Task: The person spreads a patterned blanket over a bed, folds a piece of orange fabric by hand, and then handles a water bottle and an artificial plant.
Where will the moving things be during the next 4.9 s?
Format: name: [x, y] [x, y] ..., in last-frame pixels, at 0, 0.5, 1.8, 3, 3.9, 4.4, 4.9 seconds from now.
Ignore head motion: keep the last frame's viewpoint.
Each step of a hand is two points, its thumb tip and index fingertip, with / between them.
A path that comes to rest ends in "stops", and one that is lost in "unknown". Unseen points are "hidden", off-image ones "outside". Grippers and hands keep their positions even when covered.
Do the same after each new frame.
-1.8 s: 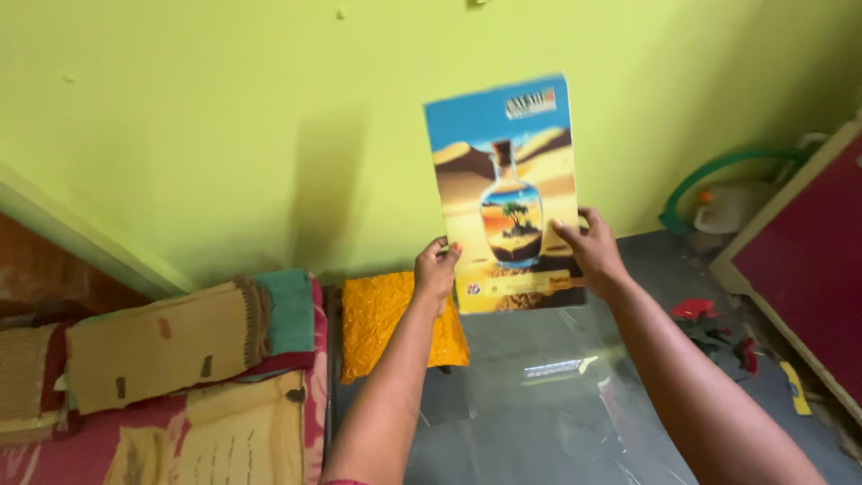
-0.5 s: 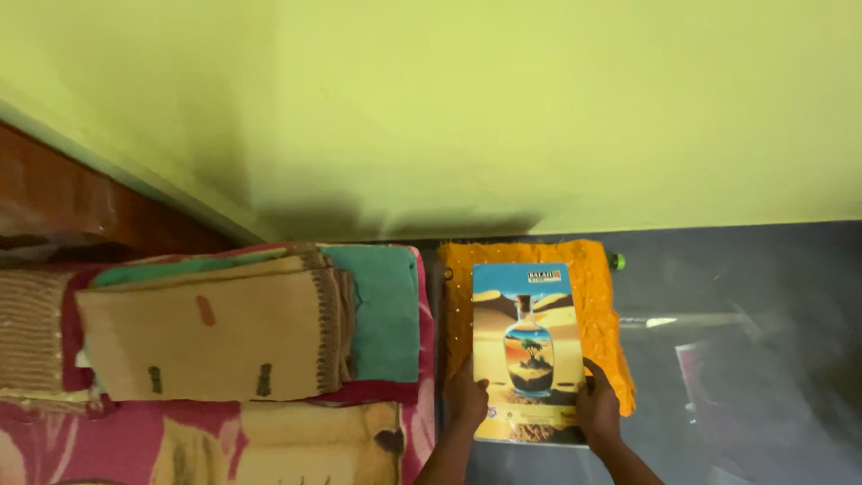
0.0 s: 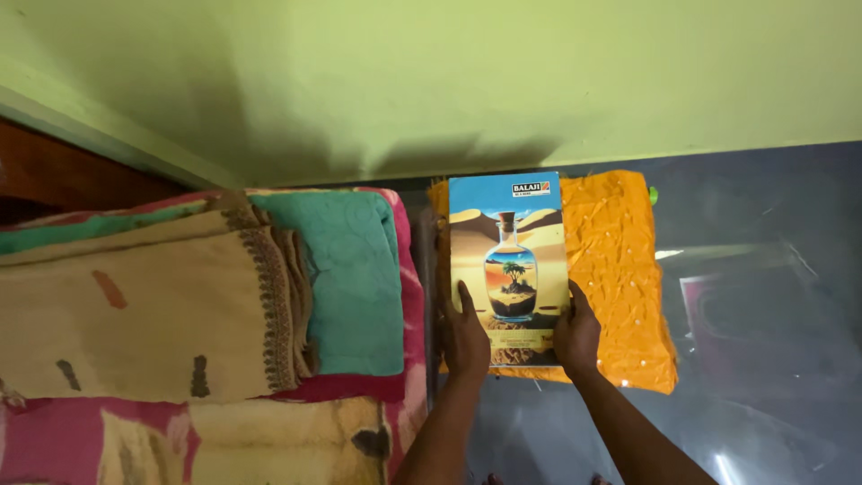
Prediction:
notebook with blue and yellow cover: [509, 269] [493, 275] stops
green plastic water bottle: [652, 195] [652, 195] [652, 195] [652, 195] [659, 177] [802, 141] outside
left hand: [466, 324]/[459, 284] [492, 323]/[473, 281] [639, 270]/[629, 216] [680, 184]/[692, 165] [680, 181]/[697, 158] [724, 200]/[735, 141] outside
right hand: [566, 310]/[569, 284] [539, 320]/[551, 283] [674, 259]/[667, 243] [644, 227]/[645, 202] [671, 241]/[679, 220] [767, 207]/[773, 177] outside

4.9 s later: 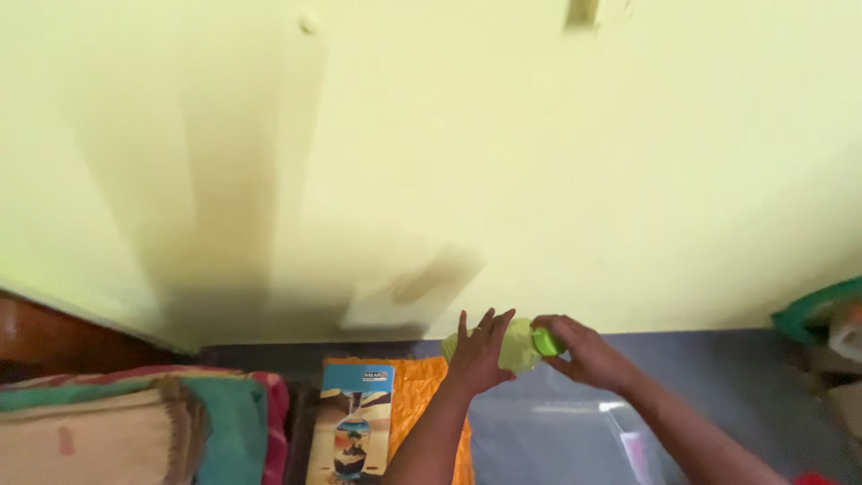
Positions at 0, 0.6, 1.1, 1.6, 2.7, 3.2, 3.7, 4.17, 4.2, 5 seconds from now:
green plastic water bottle: [509, 345] [453, 352] [311, 465] outside [235, 432] [280, 401] [306, 391] [340, 395] [339, 395] [326, 388]
left hand: [514, 380]/[510, 311] [488, 382]/[484, 302] [354, 483]/[339, 391] outside [279, 466]/[237, 388] [310, 440]/[270, 362] [345, 420]/[311, 351] [319, 425]/[288, 356] [311, 422]/[279, 355] [245, 424]/[227, 375]
right hand: [542, 360]/[534, 324] [557, 351]/[542, 295] outside/[382, 418] outside [298, 428]/[324, 378] [326, 438]/[304, 362] [357, 412]/[360, 349] [356, 406]/[335, 355] [354, 404]/[333, 356] [329, 386]/[311, 363]

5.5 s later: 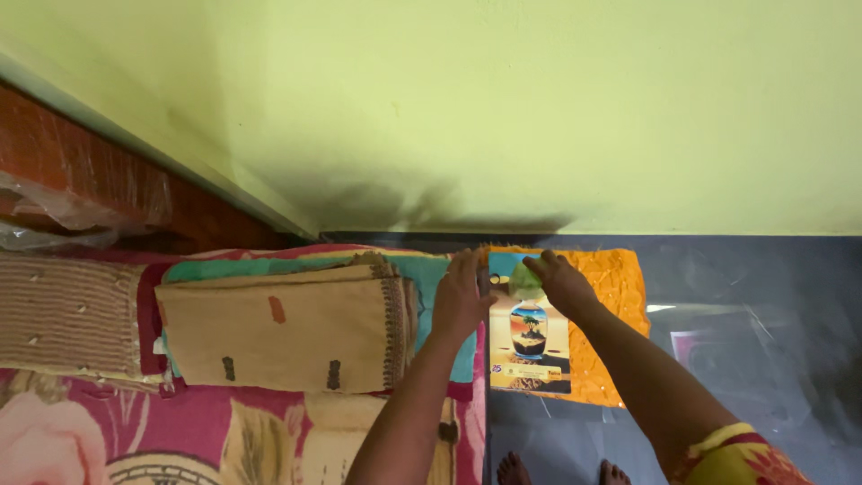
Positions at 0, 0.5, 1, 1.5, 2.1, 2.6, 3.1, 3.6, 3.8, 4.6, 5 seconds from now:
left hand: [495, 301]/[476, 249] [492, 302]/[477, 251] [498, 301]/[484, 249] [554, 296]/[532, 220] outside outside outside outside outside outside outside
right hand: [549, 283]/[527, 258] [554, 290]/[524, 252] [553, 295]/[536, 243] [624, 286]/[634, 225] outside outside outside outside outside outside outside

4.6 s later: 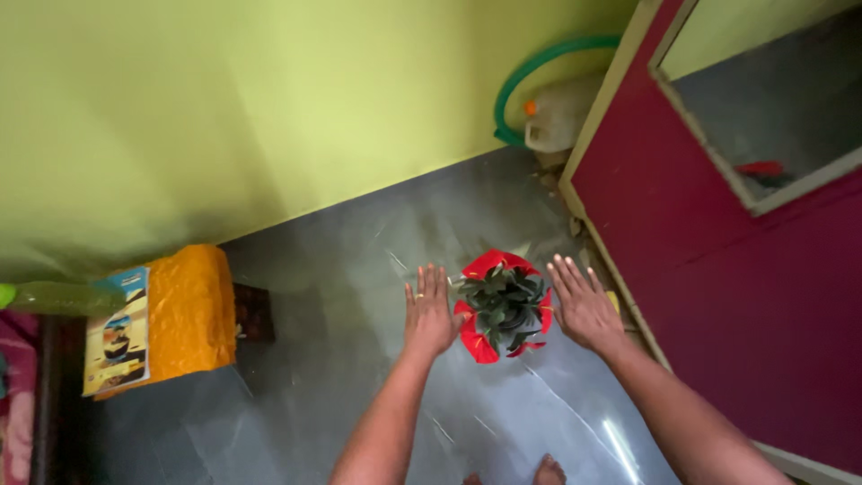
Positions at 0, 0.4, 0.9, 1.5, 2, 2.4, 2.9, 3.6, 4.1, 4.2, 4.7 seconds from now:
potted artificial plant with red flowers: [505, 306] [505, 306] [504, 309] [482, 302] [462, 272] [443, 196] [375, 260] [272, 334] [323, 321] [329, 333] [327, 344]
left hand: [468, 317]/[440, 268] [473, 343]/[453, 310] [467, 346]/[453, 319] [441, 351]/[419, 326] [364, 348]/[322, 326] [308, 358]/[260, 339] [267, 395]/[268, 358] [193, 440]/[189, 438] [259, 429]/[253, 424] [256, 429]/[249, 420] [253, 464]/[245, 471]
right hand: [555, 305]/[552, 266] [535, 345]/[529, 336] [518, 326]/[525, 325] [513, 320]/[511, 323] [511, 270]/[510, 270] [477, 229]/[476, 240] [420, 251]/[415, 250] unknown

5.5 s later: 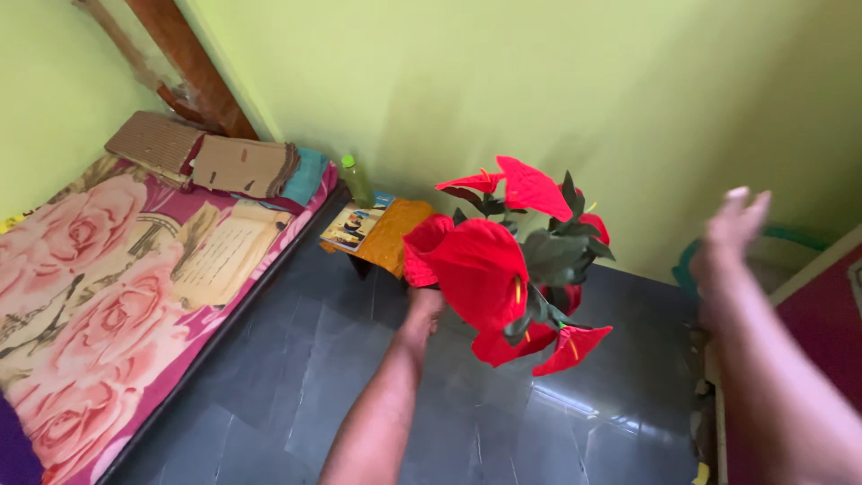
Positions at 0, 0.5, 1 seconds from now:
potted artificial plant with red flowers: [509, 267] [433, 255] [340, 230]
left hand: [460, 281]/[453, 281] [386, 280]/[386, 278] [313, 272]/[316, 267]
right hand: [723, 193]/[737, 190] [527, 207]/[546, 192] [447, 213]/[446, 214]

